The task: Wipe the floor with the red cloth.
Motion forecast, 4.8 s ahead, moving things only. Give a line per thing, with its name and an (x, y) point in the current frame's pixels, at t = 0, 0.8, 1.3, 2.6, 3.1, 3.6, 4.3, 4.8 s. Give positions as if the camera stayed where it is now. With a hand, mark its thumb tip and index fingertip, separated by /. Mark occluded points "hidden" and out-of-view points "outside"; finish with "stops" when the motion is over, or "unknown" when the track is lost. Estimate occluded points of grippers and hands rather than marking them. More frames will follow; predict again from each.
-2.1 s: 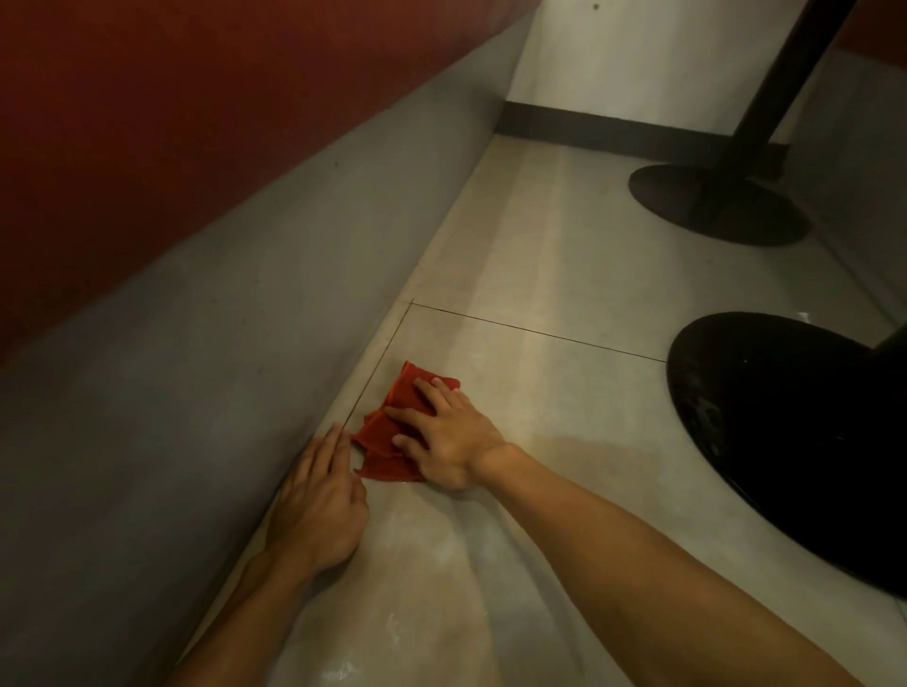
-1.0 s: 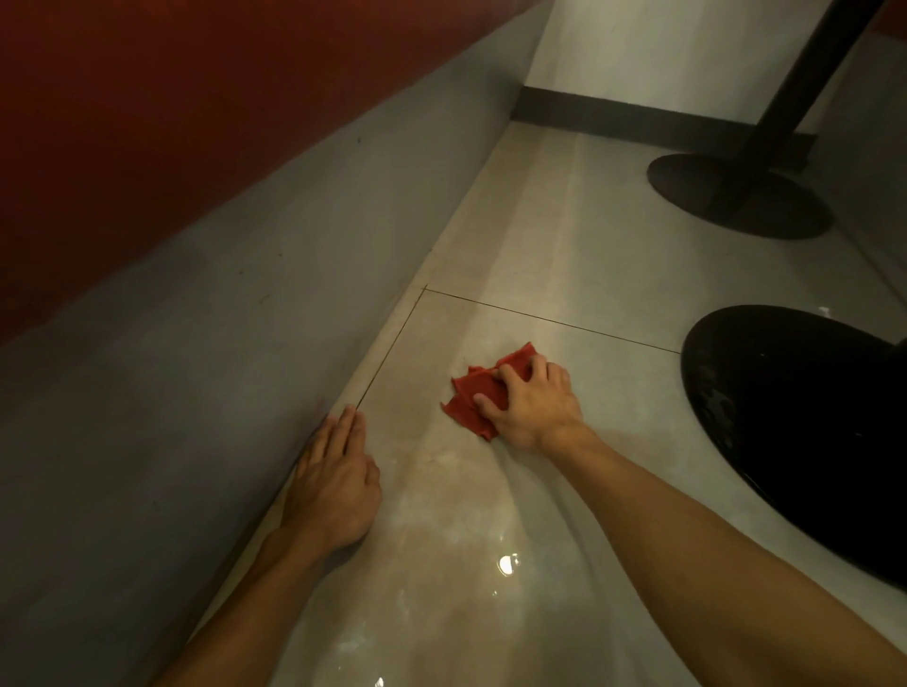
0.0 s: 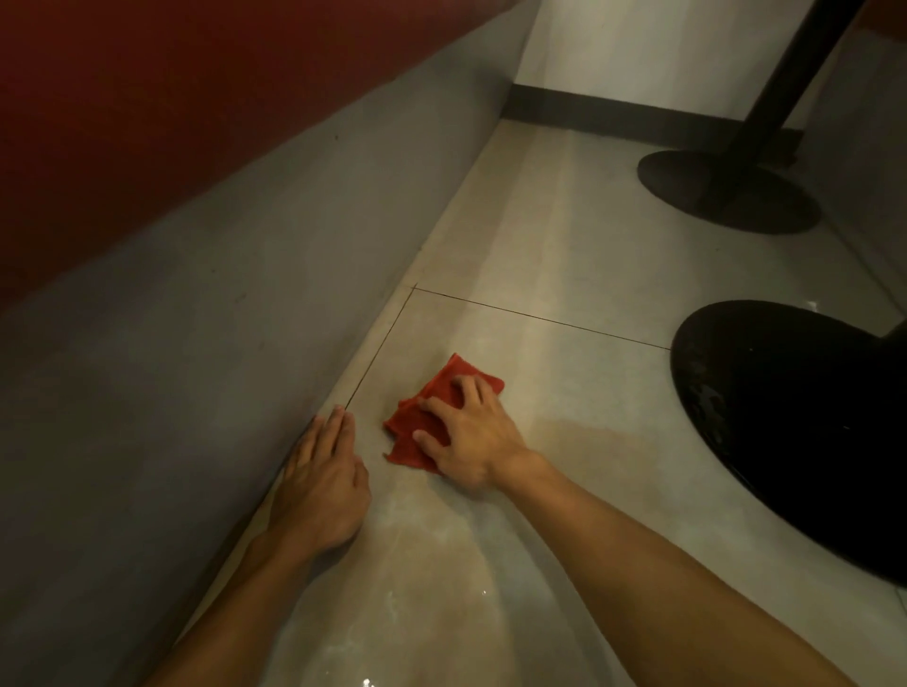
red cloth: (441, 412) (617, 402) (615, 401) (527, 419) (498, 419) (519, 398) (476, 407) (422, 426)
left hand: (357, 450)/(345, 405) (421, 422)/(414, 387) (419, 420)/(417, 384) (419, 421)/(417, 383) (420, 421)/(417, 382) (420, 421)/(417, 381) (397, 409)/(401, 383) (438, 423)/(441, 384)
right hand: (416, 430)/(420, 399) (602, 401)/(628, 395) (577, 392)/(605, 370) (499, 430)/(510, 386) (462, 434)/(475, 389) (484, 410)/(497, 368) (443, 427)/(454, 379) (502, 406)/(486, 388)

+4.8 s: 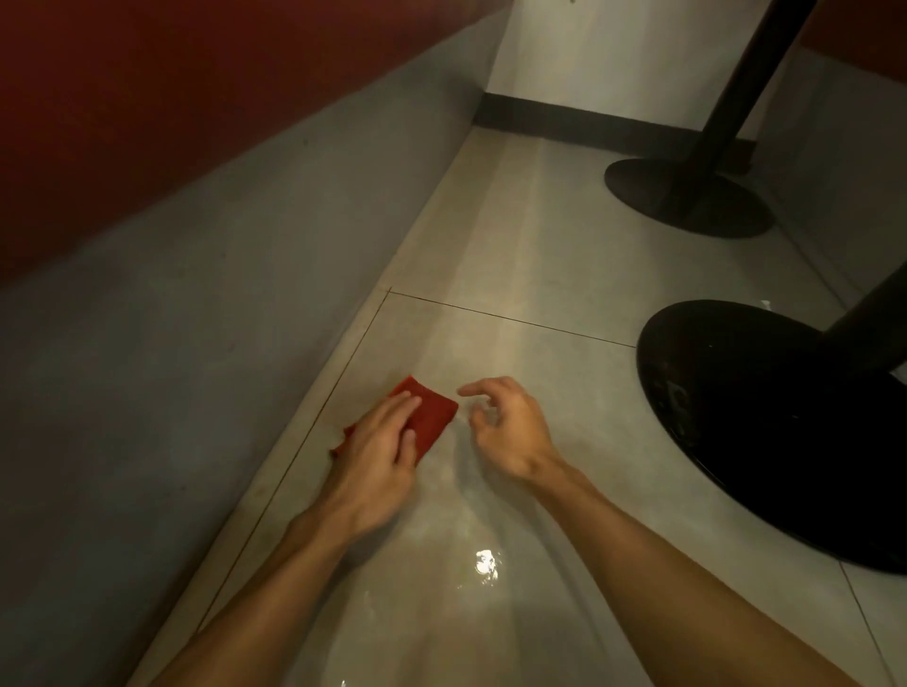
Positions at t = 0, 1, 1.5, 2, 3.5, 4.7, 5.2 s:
red cloth: (397, 428) (397, 456) (369, 454) (284, 510) (270, 571) (301, 597) (353, 516)
left hand: (412, 424)/(415, 386) (426, 467)/(454, 453) (398, 466)/(432, 446) (323, 510)/(345, 465) (302, 596)/(335, 525) (347, 616)/(359, 543) (389, 536)/(412, 495)
right hand: (475, 406)/(459, 389) (482, 442)/(475, 406) (482, 445)/(475, 408) (450, 467)/(435, 436) (470, 497)/(453, 459) (471, 502)/(455, 465) (495, 515)/(490, 471)

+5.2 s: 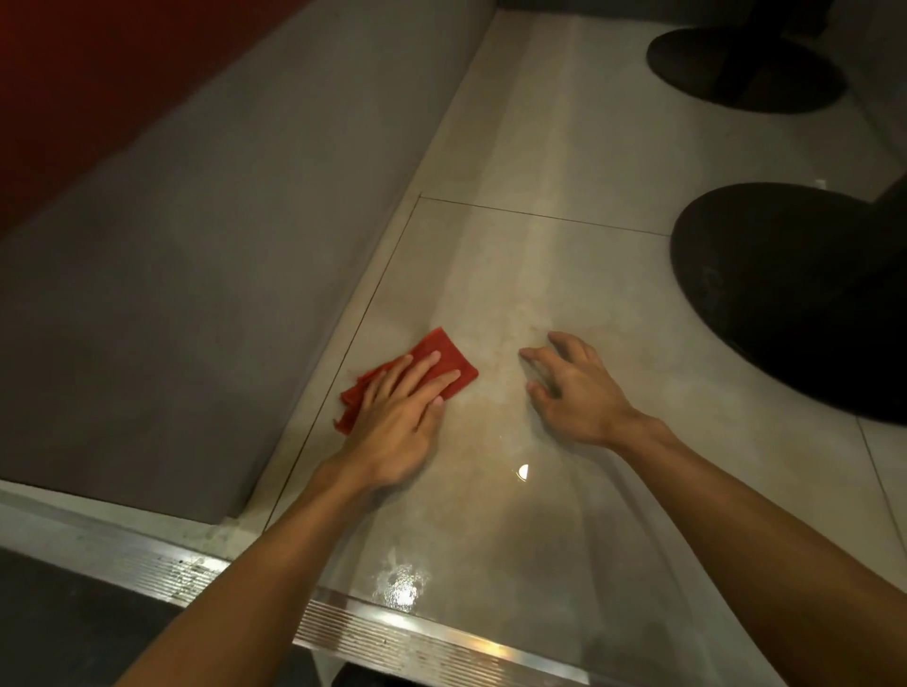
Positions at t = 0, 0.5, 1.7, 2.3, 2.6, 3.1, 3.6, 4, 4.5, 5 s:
red cloth: (407, 382) (436, 351) (513, 314) (569, 313) (596, 329) (652, 314) (569, 311) (603, 329) (511, 339) (589, 344)
left hand: (438, 396)/(455, 368) (476, 360)/(481, 333) (557, 326)/(559, 305) (615, 325)/(617, 307) (635, 351)/(647, 338) (700, 337)/(705, 328) (601, 318)/(611, 327) (652, 342)/(653, 336) (548, 353)/(556, 334) (643, 359)/(638, 336)
right hand: (530, 383)/(524, 348) (583, 393)/(596, 355) (643, 397)/(665, 357) (650, 406)/(673, 358) (679, 418)/(693, 370) (682, 418)/(694, 372) (690, 425)/(702, 377) (690, 426)/(696, 379) (691, 427)/(696, 379) (678, 427)/(691, 380)

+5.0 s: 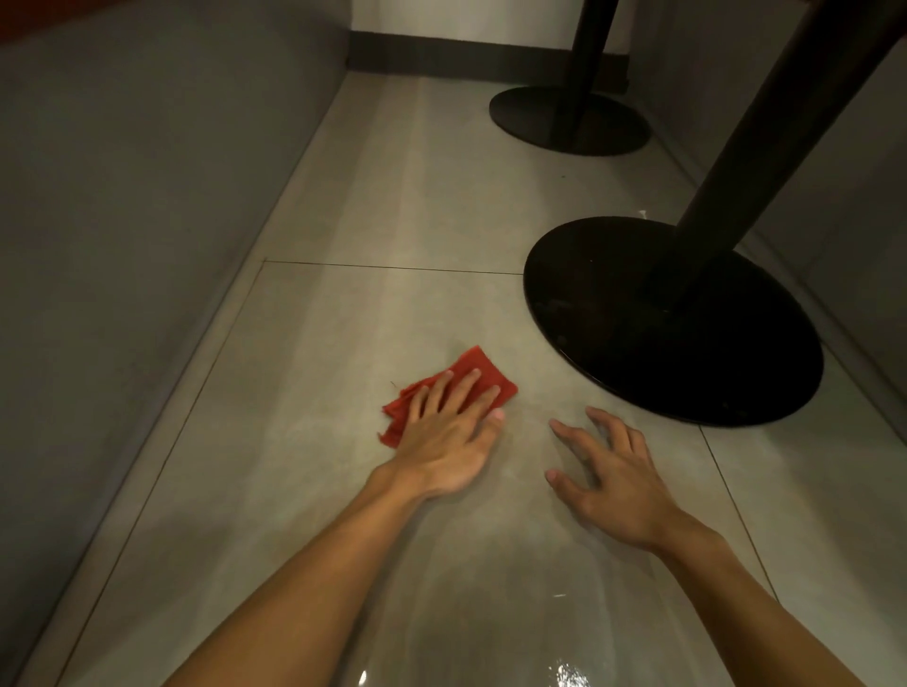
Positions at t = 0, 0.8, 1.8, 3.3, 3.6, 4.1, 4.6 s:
red cloth: (448, 399) (409, 431) (313, 450) (293, 494) (248, 558) (252, 554) (293, 547)
left hand: (499, 408)/(497, 382) (452, 452)/(467, 420) (168, 558)/(174, 492) (157, 562)/(170, 495) stops
right hand: (546, 471)/(553, 418) (550, 474)/(555, 418) (273, 474)/(290, 410) (258, 538)/(256, 459) (212, 615)/(204, 518) (207, 612)/(210, 515) (268, 602)/(253, 514)

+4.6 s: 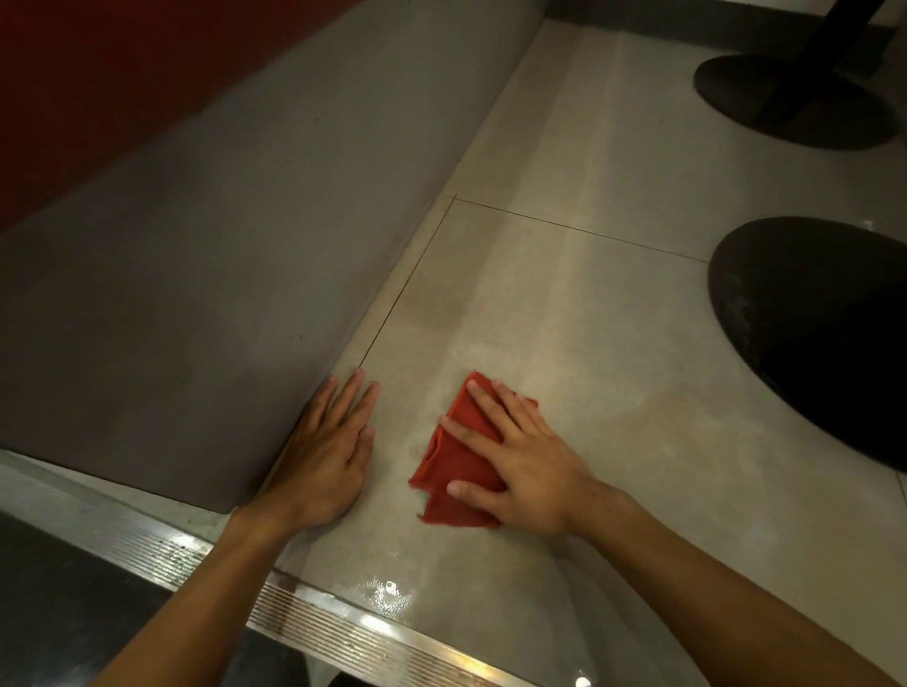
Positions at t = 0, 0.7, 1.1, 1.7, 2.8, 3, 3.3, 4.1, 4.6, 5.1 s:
red cloth: (472, 449) (478, 448) (518, 401) (436, 494) (505, 426) (546, 379) (668, 320) (575, 365) (683, 355) (532, 400)
left hand: (370, 425)/(372, 376) (371, 426)/(374, 379) (371, 426)/(373, 378) (401, 429)/(411, 401) (515, 390)/(523, 373) (553, 332)/(556, 324) (508, 357)/(490, 334) (468, 385)/(470, 354) (463, 385)/(472, 355) (400, 424)/(397, 375)
right hand: (450, 485)/(441, 412) (448, 477)/(452, 403) (480, 406)/(502, 355) (419, 491)/(415, 437) (529, 412)/(523, 364) (541, 372)/(534, 349) (682, 299)/(658, 301) (533, 379)/(537, 343) (644, 357)/(647, 332) (496, 425)/(480, 384)

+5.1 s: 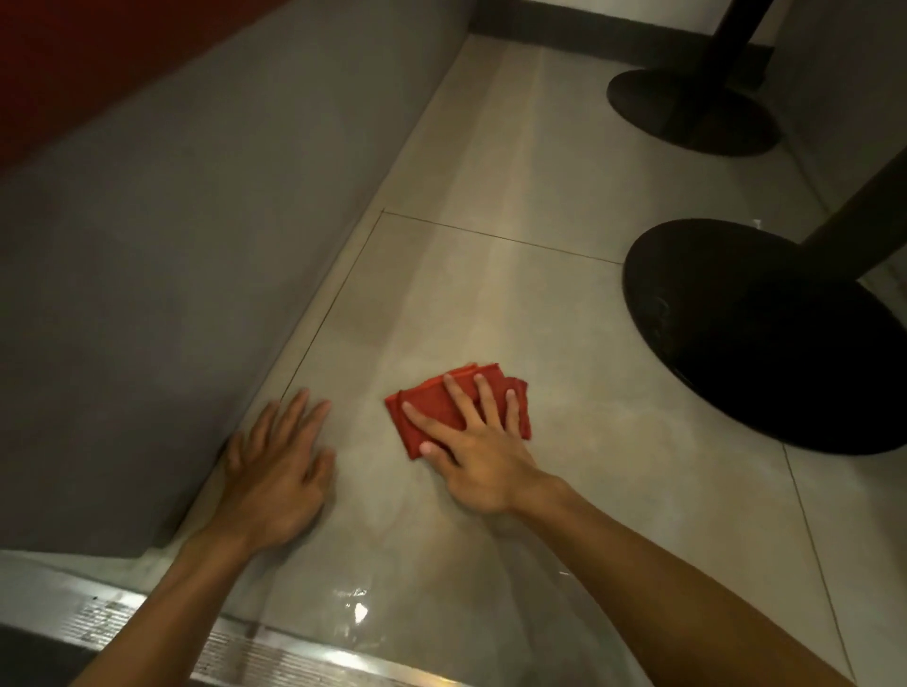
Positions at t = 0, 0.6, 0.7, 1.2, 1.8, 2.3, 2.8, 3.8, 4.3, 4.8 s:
red cloth: (458, 409) (401, 476) (408, 490) (389, 519) (401, 502) (462, 454) (605, 358) (646, 388) (535, 413) (529, 398)
left hand: (327, 446)/(325, 395) (309, 454)/(320, 401) (308, 453)/(320, 400) (310, 453)/(319, 401) (310, 453)/(321, 401) (310, 454)/(321, 402) (321, 451)/(327, 401) (366, 443)/(367, 394) stops
right hand: (425, 437)/(407, 398) (377, 515)/(346, 480) (390, 530)/(356, 500) (369, 569)/(331, 538) (379, 549)/(343, 517) (449, 491)/(421, 462) (574, 365)/(570, 339) (608, 383)/(620, 353) (501, 420)/(487, 386) (496, 412)/(480, 376)

